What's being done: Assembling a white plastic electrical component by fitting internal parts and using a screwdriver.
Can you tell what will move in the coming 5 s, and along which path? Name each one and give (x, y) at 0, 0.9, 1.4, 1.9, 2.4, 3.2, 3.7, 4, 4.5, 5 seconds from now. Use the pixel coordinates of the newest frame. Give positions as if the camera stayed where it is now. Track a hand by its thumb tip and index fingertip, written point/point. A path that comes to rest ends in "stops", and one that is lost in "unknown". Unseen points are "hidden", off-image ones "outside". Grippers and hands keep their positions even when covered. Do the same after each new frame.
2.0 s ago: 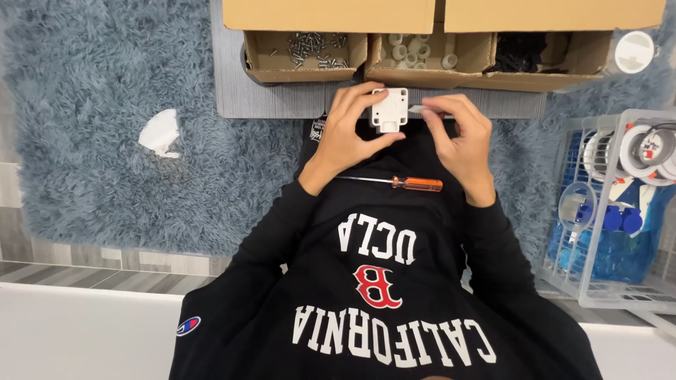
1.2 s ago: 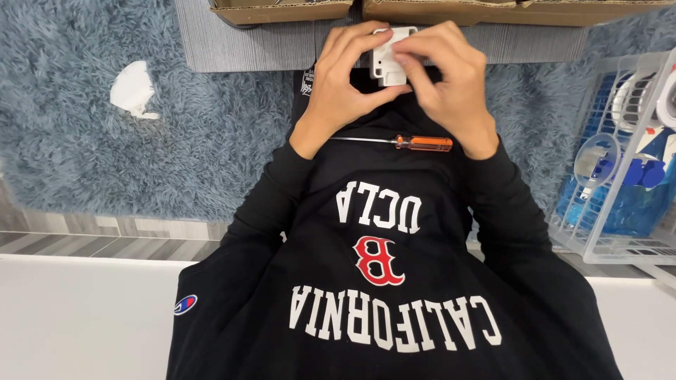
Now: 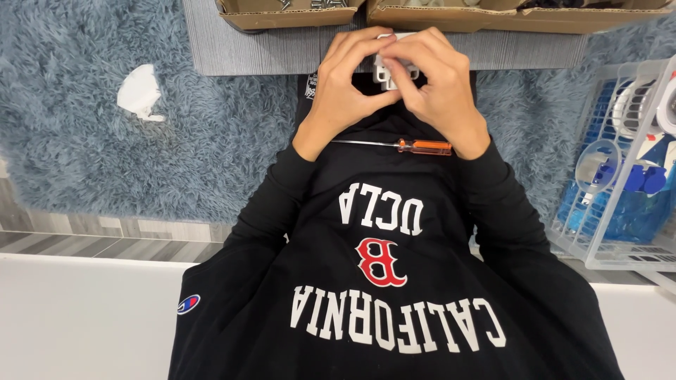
white plastic housing box: (393, 61) (395, 61) (395, 66) (396, 67) (395, 63) (394, 70) (395, 68) (395, 69) (385, 78) (368, 78)
left hand: (400, 87)/(393, 42) (406, 92)/(392, 41) (402, 95)/(396, 44) (401, 96)/(395, 45) (400, 92)/(396, 39) (405, 95)/(399, 43) (406, 95)/(399, 42) (407, 94)/(401, 42) (403, 101)/(391, 36) (313, 30)/(400, 46)
right hand: (386, 61)/(384, 53) (415, 53)/(414, 44) (418, 50)/(415, 41) (418, 50)/(416, 41) (420, 50)/(419, 43) (418, 46)/(412, 42) (417, 55)/(414, 51) (420, 51)/(415, 48) (448, 44)/(446, 40) (445, 46)/(445, 37)

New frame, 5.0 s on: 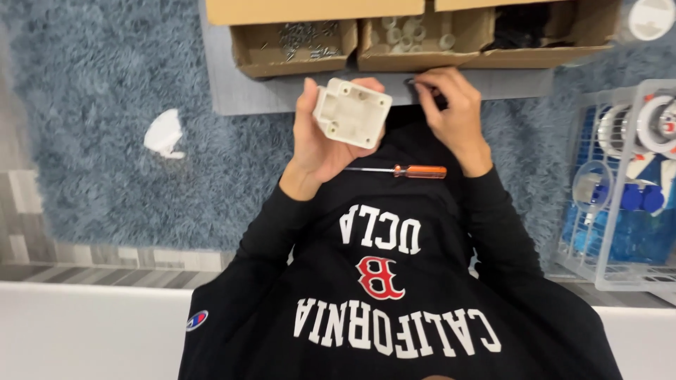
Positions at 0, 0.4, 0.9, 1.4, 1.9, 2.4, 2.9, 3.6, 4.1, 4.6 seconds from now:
white plastic housing box: (353, 113) (348, 114) (354, 110) (397, 126) (402, 114) stops
left hand: (306, 79)/(377, 87) (298, 85)/(372, 82) (317, 134)/(361, 75) (402, 150)/(409, 99) (395, 146)/(385, 68) (402, 145)/(394, 85) (403, 156)/(390, 77) (402, 147)/(399, 93) (389, 126)/(396, 79) (401, 151)/(394, 80)
right hand: (420, 87)/(418, 79) (417, 89)/(418, 80) (416, 98)/(411, 88) (439, 119)/(426, 73) (400, 141)/(413, 97) (420, 143)/(423, 71) (404, 136)/(422, 77) (420, 120)/(416, 75) (398, 150)/(410, 92) (411, 129)/(412, 83)

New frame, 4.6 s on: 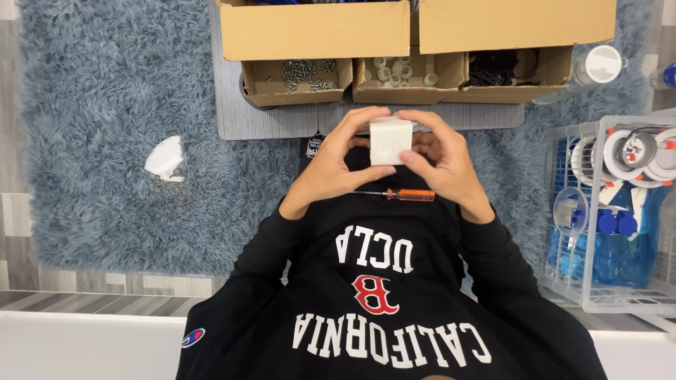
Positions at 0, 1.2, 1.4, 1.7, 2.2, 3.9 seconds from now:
left hand: (393, 171)/(387, 108) (386, 156)/(378, 99) (393, 166)/(381, 102) (394, 168)/(386, 101) (392, 162)/(386, 108) (384, 140)/(385, 120)
right hand: (402, 152)/(403, 112) (396, 165)/(405, 114) (412, 154)/(413, 92) (405, 149)/(407, 106) (398, 164)/(402, 120) (556, 41)/(576, 15)

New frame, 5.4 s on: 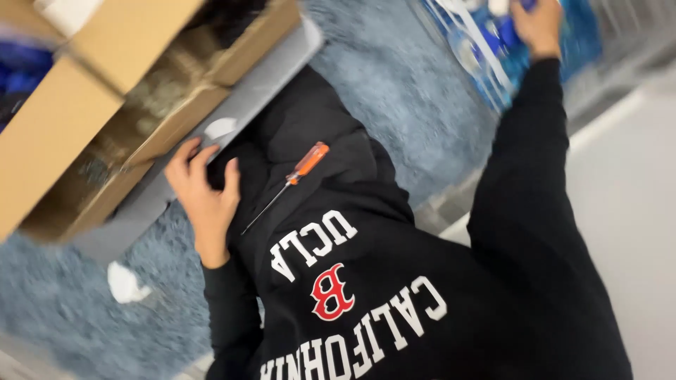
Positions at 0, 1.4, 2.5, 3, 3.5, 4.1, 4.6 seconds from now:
white socket box with blue lid: (523, 8) (208, 178) (203, 181) (206, 178) (210, 176) (204, 176) (210, 170)
white plastic cable gland: hidden (207, 169) (194, 185) hidden hidden hidden (186, 190)
left hand: (233, 163)/(215, 147) (208, 173)/(199, 157) (202, 178)/(190, 172) (201, 179)/(196, 169) (208, 179)/(203, 169) (214, 167)/(193, 160) (199, 188)/(184, 183)
right hand: outside (230, 171)/(203, 148) (228, 174)/(201, 150) (227, 173)/(201, 148) (230, 170)/(205, 144) (229, 170)/(204, 142) (226, 176)/(202, 149)

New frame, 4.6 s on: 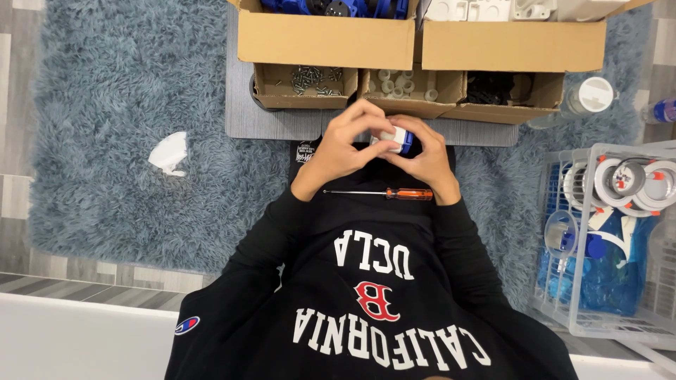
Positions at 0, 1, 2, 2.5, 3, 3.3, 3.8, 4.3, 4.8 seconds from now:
orange-handled screwdriver: (392, 193) (392, 193) (392, 193) (392, 193) (397, 197) (448, 186) (476, 163) (472, 161) (467, 160)
white socket box with blue lid: (394, 139) (390, 137) (390, 136) (382, 131) stops
white plastic cable gland: (387, 135) (385, 93) hidden hidden hidden hidden hidden hidden hidden
left hand: (394, 142)/(394, 131) (382, 92)/(391, 85) (398, 148)/(402, 127) (392, 143)/(394, 121) (392, 144)/(393, 122) (390, 143)/(392, 122) (389, 143)/(389, 121) (388, 145)/(389, 122) (386, 147)/(388, 123)
right hand: (380, 151)/(393, 123) (381, 157)/(391, 122) (388, 147)/(397, 117) (414, 184)/(414, 166) (411, 209)/(411, 194) (472, 192)/(470, 182) (505, 170)/(509, 166) (504, 162)/(504, 159) (484, 176)/(496, 160)

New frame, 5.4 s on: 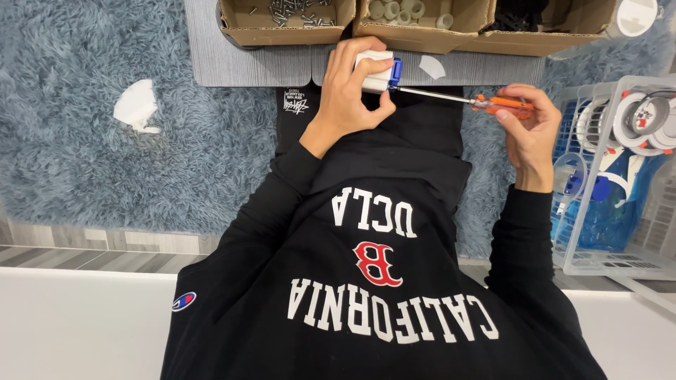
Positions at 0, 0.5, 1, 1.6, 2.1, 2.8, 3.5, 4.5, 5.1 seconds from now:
orange-handled screwdriver: (480, 102) (482, 101) (482, 102) (485, 97) (484, 99) (488, 98) (492, 96) (503, 99) (515, 101)
left hand: (387, 92)/(387, 62) (386, 91)/(388, 63) (385, 92)/(387, 64) (387, 88)/(386, 61) (385, 86)/(387, 57) (386, 88)/(387, 59) (386, 88)/(387, 59) (390, 80)/(396, 67) (357, 31)/(339, 34)
right hand: (497, 116)/(510, 93) (503, 114)/(521, 93) (501, 114)/(522, 90) (503, 110)/(516, 84) (512, 94)/(504, 86) (515, 95)/(515, 90) (512, 114)/(530, 92) (527, 113)/(537, 99) (537, 117)/(547, 102)

